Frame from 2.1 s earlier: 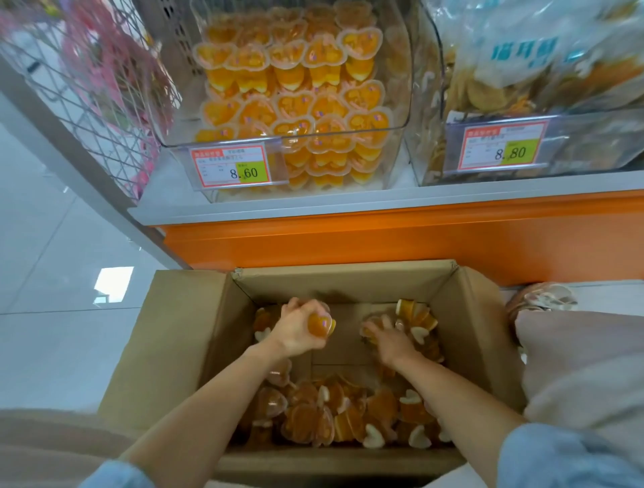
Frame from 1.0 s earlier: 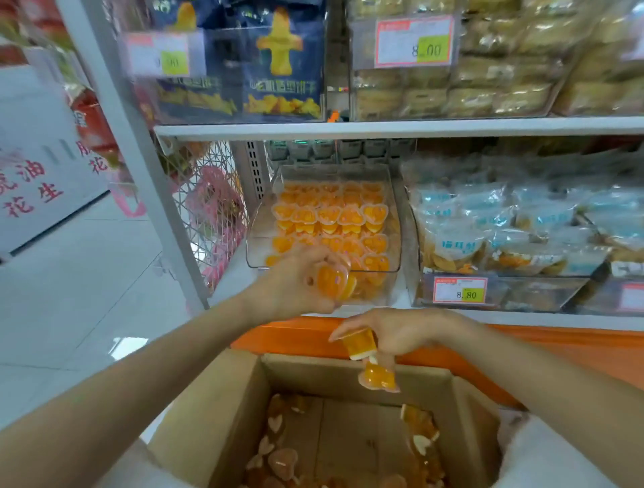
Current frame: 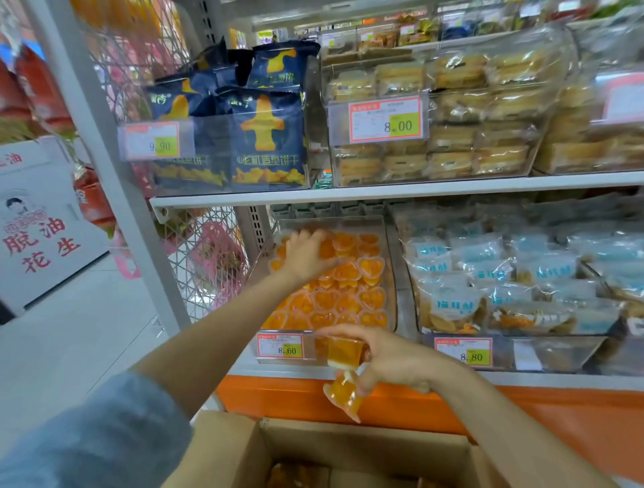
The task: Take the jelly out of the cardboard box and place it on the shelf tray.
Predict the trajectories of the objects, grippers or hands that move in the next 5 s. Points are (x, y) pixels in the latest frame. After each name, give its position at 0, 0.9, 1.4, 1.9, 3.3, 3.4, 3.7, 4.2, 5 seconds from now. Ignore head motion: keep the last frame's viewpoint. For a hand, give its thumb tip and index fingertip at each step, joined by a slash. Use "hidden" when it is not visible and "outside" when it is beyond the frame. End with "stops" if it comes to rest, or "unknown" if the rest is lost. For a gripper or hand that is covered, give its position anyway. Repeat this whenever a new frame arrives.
orange jelly cup: (345, 352) (337, 292) (342, 300) (344, 307) (361, 287) stops
orange jelly cup: (344, 394) (278, 297) (283, 294) (278, 295) (296, 290) (299, 291) (309, 299) (295, 290) (332, 286)
left hand: (344, 262)/(330, 238) (296, 312)/(293, 288) (308, 307)/(299, 280) (289, 273)/(300, 273) (317, 291)/(317, 286) (319, 292)/(318, 289) (329, 297)/(326, 303) (320, 291)/(317, 282) (292, 277)/(292, 279)
right hand: (351, 384)/(311, 324) (327, 310)/(317, 285) (327, 315)/(331, 281) (341, 324)/(329, 288) (347, 293)/(351, 254) (328, 294)/(323, 253) (315, 324)/(316, 277) (312, 312)/(313, 260) (333, 296)/(343, 270)

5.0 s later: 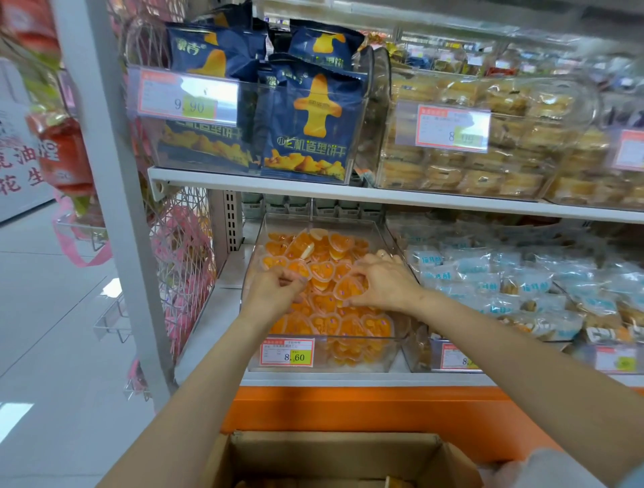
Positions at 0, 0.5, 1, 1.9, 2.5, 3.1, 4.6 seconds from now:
orange jelly cup: (341, 244) (341, 244) (342, 238) (325, 284) (323, 289) (323, 289) hidden
orange jelly cup: (301, 247) (301, 247) (301, 247) (301, 247) (301, 247) (309, 236) (303, 277)
left hand: (302, 277)/(303, 279) (302, 279)/(305, 280) (299, 280)/(304, 280) (288, 271)/(287, 277) (284, 278)/(290, 281) (300, 282)/(292, 271) (258, 271)/(257, 265)
right hand: (339, 299)/(345, 273) (337, 261)/(346, 239) (332, 247)/(338, 231) (314, 302)/(316, 269) (309, 279)/(313, 251) (309, 248)/(304, 225) (286, 295)/(292, 259)

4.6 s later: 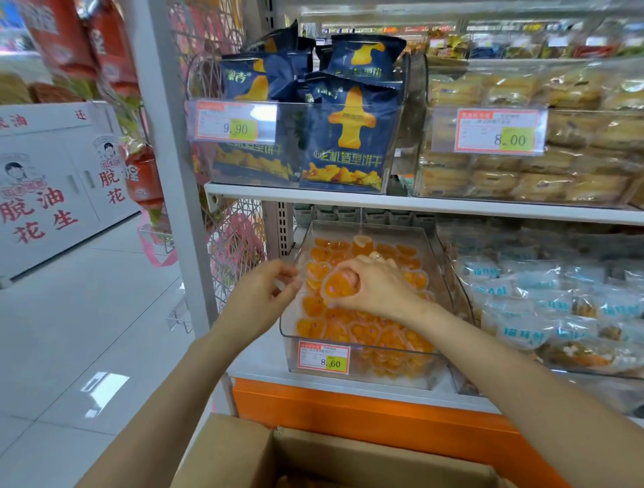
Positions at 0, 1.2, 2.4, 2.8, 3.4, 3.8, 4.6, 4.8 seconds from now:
orange jelly cup: (340, 285) (329, 299) hidden hidden hidden hidden hidden hidden
orange jelly cup: (362, 246) (363, 238) (340, 292) (314, 279) (315, 292) (315, 299) hidden hidden
left hand: (297, 277)/(296, 271) (308, 296)/(310, 289) (302, 292)/(301, 302) (268, 283)/(268, 285) (287, 287)/(285, 290) (347, 409)/(341, 406) outside outside
right hand: (324, 302)/(332, 266) (355, 247)/(356, 236) (325, 313)/(336, 269) (302, 293)/(311, 265) (310, 293)/(315, 262) (368, 397)/(361, 395) outside outside

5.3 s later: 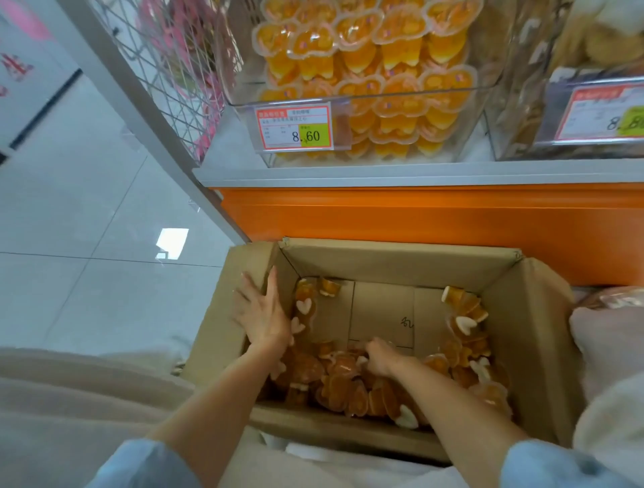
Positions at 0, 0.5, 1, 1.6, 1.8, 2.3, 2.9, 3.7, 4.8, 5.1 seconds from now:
cardboard box: (387, 347) (404, 349) (393, 263) stops
orange jelly cup: hidden hidden hidden hidden (337, 328) (365, 293) outside outside stops
orange jelly cup: hidden hidden hidden (368, 347) (382, 340) (447, 307) (498, 256) (499, 89) outside outside
orange jelly cup: hidden hidden hidden hidden hidden hidden (417, 217) (393, 73) outside outside
left hand: (273, 311)/(268, 264) (267, 308)/(270, 276) (325, 375)/(336, 337) (332, 355)/(335, 336) (342, 334)/(346, 314) (406, 288)/(410, 267) outside outside outside outside
right hand: (358, 358)/(358, 350) (358, 361)/(354, 347) (346, 371)/(348, 342) (357, 346)/(357, 335) (373, 336)/(365, 326) (408, 275)/(396, 271) (426, 200)/(396, 192) (421, 33)/outside outside outside

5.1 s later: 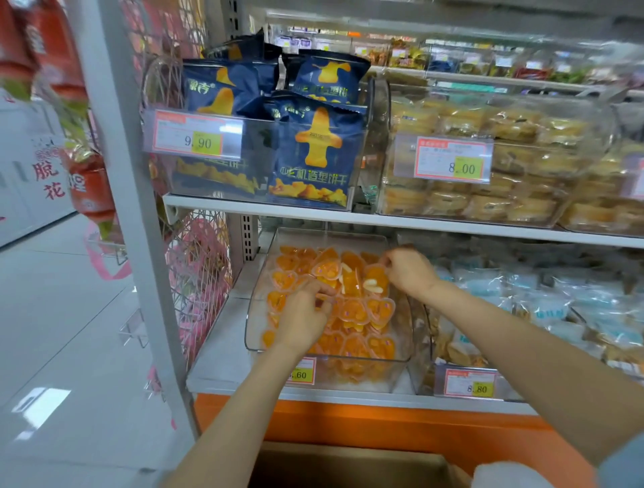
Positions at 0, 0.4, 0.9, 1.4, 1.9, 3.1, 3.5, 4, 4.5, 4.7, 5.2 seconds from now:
orange jelly cup: (375, 279) (368, 293) (368, 296) (377, 288) (353, 334) stops
orange jelly cup: (350, 281) (350, 281) (350, 281) (350, 281) (350, 281) (375, 299) (381, 304) (385, 325) (385, 326) (384, 324) (384, 332)
left hand: (329, 295)/(334, 291) (361, 292)/(357, 291) (362, 304)/(360, 289) (366, 292)/(366, 292) (316, 286)/(314, 292) (360, 295)/(353, 291) (367, 302)/(363, 299) (355, 344)/(352, 321) (359, 343)/(355, 320) (354, 327)/(348, 311) (308, 292)/(304, 286)
right hand: (380, 262)/(380, 264) (381, 287)/(381, 289) (363, 316)/(350, 266) (367, 300)/(370, 263) (342, 349)/(342, 309) (389, 292)/(389, 285) (371, 329)/(366, 277) (370, 343)/(371, 306) (374, 344)/(377, 309) (371, 338)/(376, 307) (311, 280)/(318, 256)

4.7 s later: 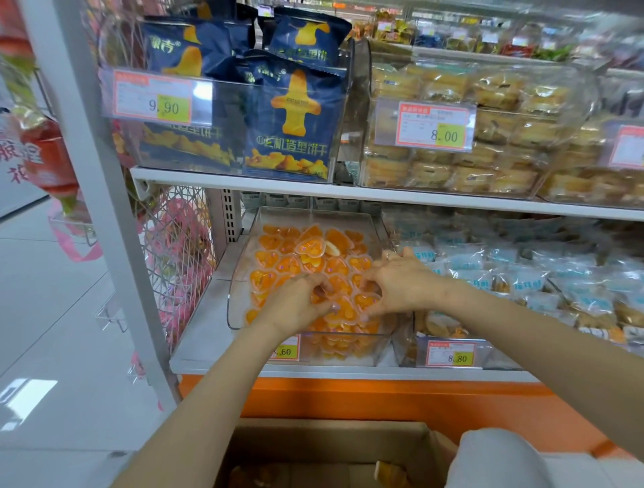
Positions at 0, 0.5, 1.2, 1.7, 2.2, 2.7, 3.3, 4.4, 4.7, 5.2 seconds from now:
orange jelly cup: (311, 244) (304, 242) (315, 292) (289, 301) (286, 308) (285, 308) hidden (285, 309) stops
orange jelly cup: hidden hidden (310, 239) (310, 239) (305, 240) (325, 247) (323, 265) (320, 304) (314, 306) (314, 306)
orange jelly cup: (337, 241) (337, 241) (337, 241) (336, 244) hidden hidden hidden (337, 243) (337, 248) (314, 236)
left hand: (339, 303)/(332, 288) (292, 270)/(287, 264) (305, 297)/(300, 294) (274, 299)/(273, 298) (268, 313)/(266, 310) (275, 280)/(262, 285) (328, 282)/(317, 257) (295, 320)/(293, 298) (293, 310)/(290, 290) (266, 263)/(263, 254)
right hand: (355, 314)/(361, 283) (295, 258)/(302, 234) (309, 312)/(300, 272) (324, 238)/(323, 227) (309, 243)/(302, 224) (327, 258)/(323, 239) (314, 280)/(321, 260) (306, 317)/(308, 293) (319, 261)/(326, 243) (302, 243)/(313, 228)

